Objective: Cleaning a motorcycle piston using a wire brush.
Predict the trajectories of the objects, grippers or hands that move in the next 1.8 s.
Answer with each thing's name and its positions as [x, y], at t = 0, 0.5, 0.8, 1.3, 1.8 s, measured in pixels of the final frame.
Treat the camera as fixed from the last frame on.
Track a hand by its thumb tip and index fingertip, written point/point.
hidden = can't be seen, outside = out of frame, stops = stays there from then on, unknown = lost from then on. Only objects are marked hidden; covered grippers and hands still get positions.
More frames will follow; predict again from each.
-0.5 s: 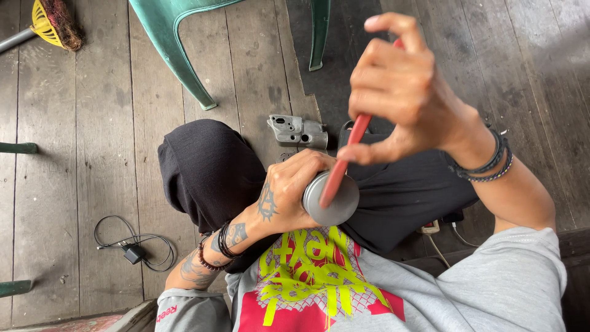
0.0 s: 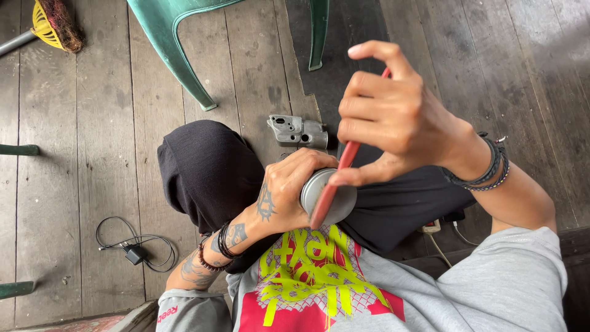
silver motorcycle piston: [328, 196] [321, 186] [302, 175] [316, 216] [323, 200]
red-handled wire brush: [350, 151] [349, 161] [344, 181] [359, 197] [358, 212]
left hand: [340, 195]/[335, 167] [334, 186]/[329, 159] [329, 187]/[310, 150] [335, 257]/[328, 190] [318, 227]/[320, 158]
right hand: [322, 171]/[353, 138] [335, 169]/[365, 138] [358, 176]/[350, 160] [372, 190]/[370, 181] [367, 213]/[367, 206]

